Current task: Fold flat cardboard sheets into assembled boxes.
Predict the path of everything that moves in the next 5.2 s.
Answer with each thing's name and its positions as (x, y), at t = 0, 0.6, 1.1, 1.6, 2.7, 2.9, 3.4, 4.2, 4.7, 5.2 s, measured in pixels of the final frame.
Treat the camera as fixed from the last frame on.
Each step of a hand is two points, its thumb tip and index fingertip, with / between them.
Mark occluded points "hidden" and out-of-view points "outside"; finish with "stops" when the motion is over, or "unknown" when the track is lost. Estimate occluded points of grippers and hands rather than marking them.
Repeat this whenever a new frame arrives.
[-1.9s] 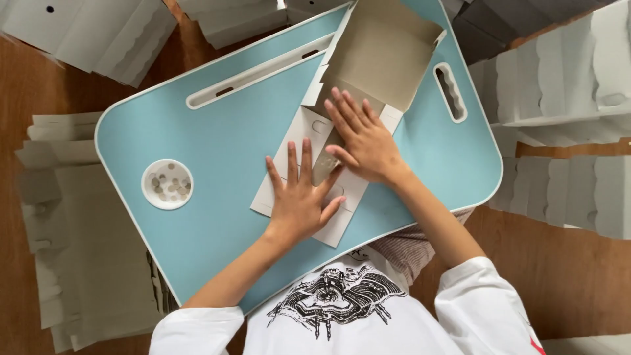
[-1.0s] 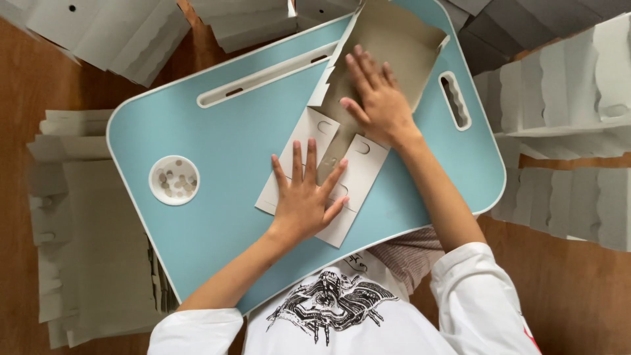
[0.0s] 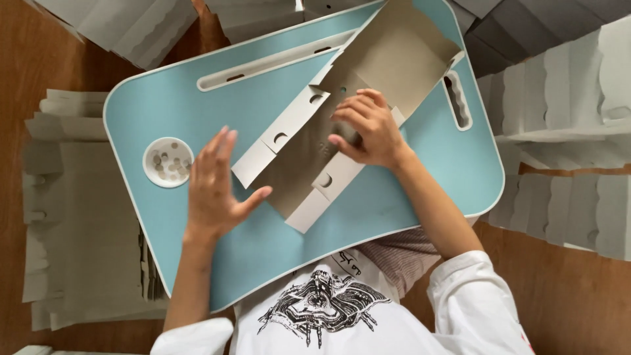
white and brown cardboard box: (350, 113) (355, 113) (359, 113) (358, 110) (365, 114) (364, 114) (372, 119) (349, 102) (352, 107) (355, 115)
left hand: (273, 191)/(234, 134) (299, 223)/(289, 224) (312, 217)/(313, 209) (343, 186)/(347, 188) (324, 196)/(340, 186) (321, 196)/(339, 183) (321, 199)/(339, 188) (326, 190)/(330, 187) (330, 195)/(333, 196) (332, 200)/(333, 198)
right hand: (328, 140)/(333, 122) (343, 174)/(342, 171) (370, 178)/(364, 181) (357, 188)/(357, 187) (345, 198)/(343, 206) (344, 197)/(342, 206) (343, 195)/(341, 204) (346, 195)/(345, 200) (347, 195)/(344, 198) (342, 194)/(369, 165)

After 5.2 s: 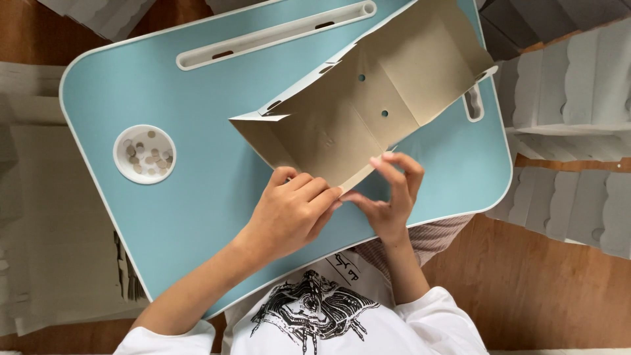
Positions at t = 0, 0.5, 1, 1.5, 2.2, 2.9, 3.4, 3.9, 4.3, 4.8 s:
left hand: (335, 199)/(336, 196) (325, 198)/(325, 195) (327, 198)/(325, 197) (328, 197)/(328, 195) (358, 176)/(361, 159) (373, 157)/(379, 151) (374, 159)/(380, 154) (372, 163)/(377, 158) (366, 158)/(368, 159) (370, 161)/(375, 160)
right hand: (345, 191)/(376, 159) (410, 146)/(430, 124) (407, 150)/(424, 130) (397, 162)/(389, 155) (393, 165)/(376, 155) (398, 160)/(390, 160) (398, 166)/(390, 171) (403, 163)/(395, 165) (401, 164)/(396, 169) (397, 160)/(391, 162)

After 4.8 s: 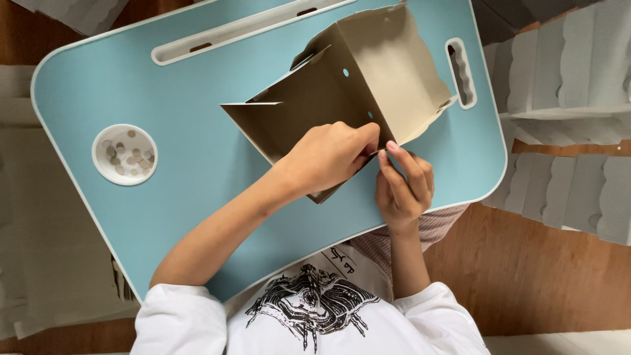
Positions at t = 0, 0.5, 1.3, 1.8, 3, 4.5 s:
white and brown cardboard box: (345, 96) (325, 82) (289, 97) (279, 97) (273, 87) (265, 118)
left hand: (358, 154)/(364, 153) (351, 161)/(351, 147) (327, 179)/(331, 145) (332, 168)/(338, 166) (344, 157)/(354, 151) (367, 179)/(374, 151)
right hand: (385, 152)/(379, 154) (362, 159)/(356, 156) (386, 150)/(385, 136) (383, 150)/(373, 139) (364, 157)/(365, 151) (370, 161)/(373, 170)

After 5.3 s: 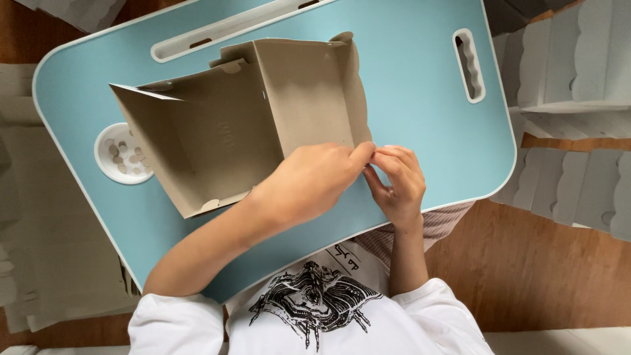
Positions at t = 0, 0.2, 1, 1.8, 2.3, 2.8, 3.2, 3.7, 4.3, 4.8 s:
white and brown cardboard box: (256, 120) (256, 121) (299, 86) (281, 87) (320, 77) (387, 93) (394, 86) (394, 84) (385, 82) (382, 94)
left hand: (332, 177)/(352, 164) (323, 176)/(352, 167) (317, 172)/(320, 182) (280, 166)/(286, 147) (315, 166)/(332, 155) (311, 168)/(323, 157) (304, 190)/(301, 176) (296, 171)/(286, 174) (304, 166)/(292, 174) (318, 178)/(309, 183)
right hand: (363, 158)/(368, 153) (363, 161)/(368, 157) (343, 193)/(364, 200) (350, 171)/(342, 168) (300, 198)/(303, 200) (328, 174)/(321, 172) (335, 172)/(329, 169) (330, 175)/(332, 177) (325, 179)/(329, 186) (326, 197)/(327, 205)

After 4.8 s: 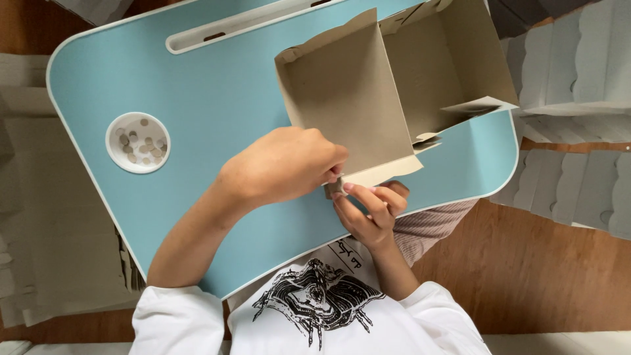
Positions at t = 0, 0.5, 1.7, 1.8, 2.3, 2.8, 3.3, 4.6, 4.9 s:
white and brown cardboard box: (394, 91) (394, 93) (401, 90) (401, 89) (400, 92) (397, 88) (377, 95) (330, 96) (320, 103)
left hand: (329, 172)/(320, 176) (331, 176)/(323, 179) (326, 181)/(330, 182) (331, 184)/(333, 184) (328, 191)/(329, 190) (304, 164)/(311, 154) (380, 157)/(381, 166) (367, 146)/(362, 149) (355, 149)/(341, 165)
right hand: (335, 191)/(337, 199) (340, 197)/(342, 203) (349, 196)/(350, 202) (355, 200)/(352, 201) (352, 187)/(364, 185) (421, 146)/(419, 134) (403, 147)/(408, 143) (382, 158)/(382, 162) (371, 165)/(368, 168)

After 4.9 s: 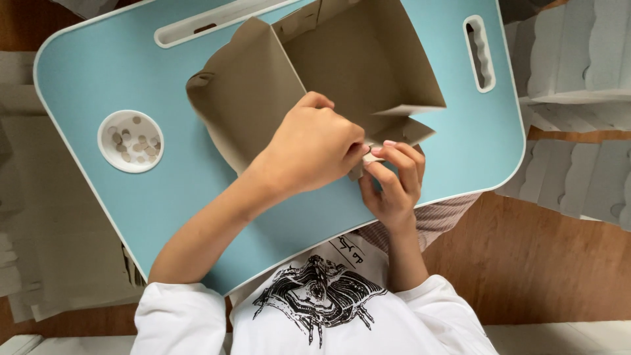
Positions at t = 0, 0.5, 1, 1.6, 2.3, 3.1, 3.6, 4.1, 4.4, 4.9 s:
white and brown cardboard box: (315, 97) (311, 100) (318, 103) (314, 103) (310, 104) (278, 97) (273, 105) (271, 114) (271, 117) (272, 119)
left hand: (353, 144)/(338, 161) (350, 144)/(339, 159) (361, 162)/(357, 158) (355, 167)/(352, 169) (345, 175)/(342, 179) (354, 140)/(339, 130) (347, 153)/(352, 151) (345, 159)/(346, 161) (332, 158)/(343, 167) (328, 158)/(345, 169)
right hand: (370, 160)/(366, 164) (363, 165)/(360, 173) (366, 172)/(369, 184) (360, 167)/(364, 175) (359, 169)/(376, 156) (381, 155)/(371, 155) (374, 152)/(371, 161) (371, 162)/(371, 175) stops

